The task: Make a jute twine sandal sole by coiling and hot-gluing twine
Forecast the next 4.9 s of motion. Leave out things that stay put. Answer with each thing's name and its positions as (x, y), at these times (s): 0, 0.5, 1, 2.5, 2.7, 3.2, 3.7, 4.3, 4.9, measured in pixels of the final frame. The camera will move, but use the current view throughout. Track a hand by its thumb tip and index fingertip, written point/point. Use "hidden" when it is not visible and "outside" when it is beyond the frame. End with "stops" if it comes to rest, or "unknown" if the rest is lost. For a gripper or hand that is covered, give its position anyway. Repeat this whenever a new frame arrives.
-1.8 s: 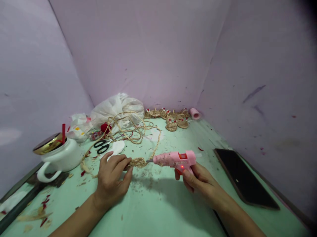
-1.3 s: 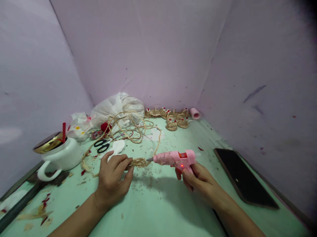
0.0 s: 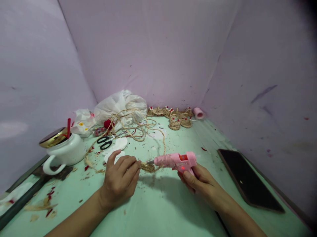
pink hot glue gun: (180, 164) (181, 164) (184, 162) (189, 146) stops
coiled jute twine sole: (145, 167) (145, 167) (143, 164) (145, 180) stops
left hand: (137, 168)/(141, 165) (137, 169)/(142, 165) (135, 165)/(139, 162) (138, 179)/(144, 177) (136, 180)/(143, 179) (138, 178)/(144, 179) (138, 178)/(144, 179) (138, 178)/(144, 178) (139, 179)/(145, 177)
right hand: (182, 171)/(182, 178) (181, 170)/(180, 177) (185, 171)/(183, 176) (165, 171)/(159, 176) (164, 169)/(157, 173) (154, 169)/(151, 173) (159, 177)/(149, 175) (155, 178)/(145, 178) (155, 175)/(145, 176)

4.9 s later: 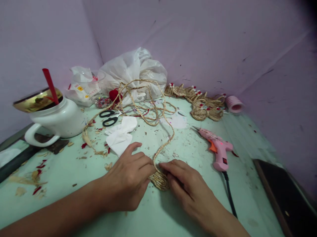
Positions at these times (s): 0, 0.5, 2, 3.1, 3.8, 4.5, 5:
coiled jute twine sole: (158, 180) (159, 180) (162, 179) (163, 175) (170, 170) (171, 171) (168, 170)
left hand: (147, 177)/(157, 176) (147, 177)/(158, 173) (153, 179)/(165, 168) (159, 182)/(163, 165) (167, 173)/(163, 172) (166, 172)/(159, 173) (164, 178)/(162, 169)
right hand: (170, 176)/(156, 173) (173, 176)/(161, 166) (165, 187)/(163, 183) (170, 180)/(170, 174) (168, 172)/(172, 167) (176, 184)/(177, 165) (180, 178)/(177, 165)

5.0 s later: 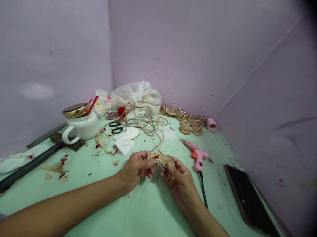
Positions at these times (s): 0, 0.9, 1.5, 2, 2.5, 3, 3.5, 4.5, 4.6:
pink hot glue gun: (197, 153) (197, 153) (198, 156) (196, 148) (188, 162) (185, 162) (185, 162) (188, 161) (188, 161)
coiled jute twine sole: (161, 159) (151, 158) (152, 158) (148, 153) (147, 152) (148, 153) (149, 154) (151, 156) (151, 156)
left hand: (158, 161)/(157, 161) (158, 160)/(155, 165) (160, 160)/(153, 164) (152, 153)/(148, 163) (150, 153)/(146, 162) (151, 153)/(147, 163) (150, 154)/(147, 164) (152, 157)/(149, 167) (151, 157)/(148, 168)
right hand: (168, 162)/(167, 159) (168, 164)/(171, 161) (194, 162)/(201, 167) (192, 158)/(187, 152) (188, 169)/(179, 174) (186, 172)/(180, 177) (185, 171)/(180, 177) (187, 168)/(182, 175) (187, 168)/(182, 174)

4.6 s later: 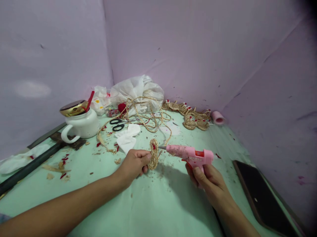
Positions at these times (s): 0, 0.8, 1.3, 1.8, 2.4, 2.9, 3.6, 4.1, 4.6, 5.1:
pink hot glue gun: (195, 158) (196, 157) (198, 156) (205, 149) (204, 155) stops
coiled jute twine sole: (154, 153) (155, 157) (156, 158) (155, 158) (151, 162) (150, 166) (151, 166) (152, 164) stops
left hand: (154, 155)/(151, 166) (157, 158)/(151, 169) (156, 159)/(149, 170) (157, 159)/(149, 169) (149, 162)/(142, 171) (146, 165)/(147, 170) (145, 178)/(146, 174) (147, 175)/(145, 176) (146, 172)/(145, 171) (145, 173)/(145, 173)
right hand: (193, 165)/(188, 172) (195, 165)/(192, 172) (196, 165)/(192, 171) (204, 154)/(200, 158) (194, 153)/(191, 148) (165, 163)/(165, 165) (163, 169)/(161, 172) (160, 166)/(161, 169) (164, 163)/(162, 164) (166, 158)/(161, 158)

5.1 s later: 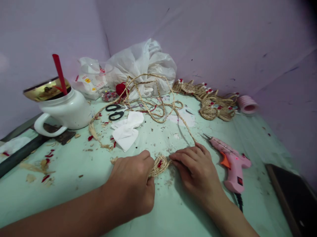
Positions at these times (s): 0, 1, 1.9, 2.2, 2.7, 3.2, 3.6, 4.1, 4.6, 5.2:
left hand: (148, 178)/(148, 178) (148, 177)/(150, 175) (151, 178)/(151, 176) (153, 180)/(152, 176) (153, 178)/(154, 178) (151, 182)/(154, 178) (152, 181)/(154, 179) (156, 182)/(156, 180) (154, 180)/(155, 180) (151, 178)/(153, 178)
right hand: (177, 159)/(169, 159) (174, 156)/(170, 158) (170, 175)/(167, 159) (171, 176)/(167, 159) (171, 174)/(168, 158) (166, 180)/(162, 167) (164, 178)/(161, 168) (163, 175)/(164, 170) (164, 175)/(166, 170) (178, 177)/(173, 166)

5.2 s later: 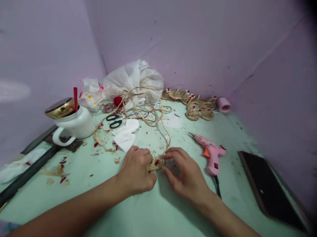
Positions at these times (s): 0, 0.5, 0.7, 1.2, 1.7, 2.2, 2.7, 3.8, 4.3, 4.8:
coiled jute twine sole: (156, 164) (155, 164) (155, 165) (154, 164) (155, 163) (159, 176) (144, 142) (139, 139) (139, 139) (142, 143)
left hand: (148, 171)/(150, 171) (147, 171)/(148, 172) (147, 171)/(148, 171) (146, 171)/(148, 170) (148, 168)/(151, 167) (148, 181)/(153, 177) (140, 145)/(142, 143) (138, 143)/(138, 142) (138, 144)/(137, 143) (139, 148)/(140, 147)
right hand: (168, 166)/(164, 158) (186, 146)/(184, 141) (186, 146)/(184, 141) (189, 144)/(187, 140) (183, 146)/(182, 144) (182, 149)/(180, 146) (172, 156)/(166, 148) (134, 172)/(136, 148) (145, 220)/(138, 185) (138, 178)/(138, 157)

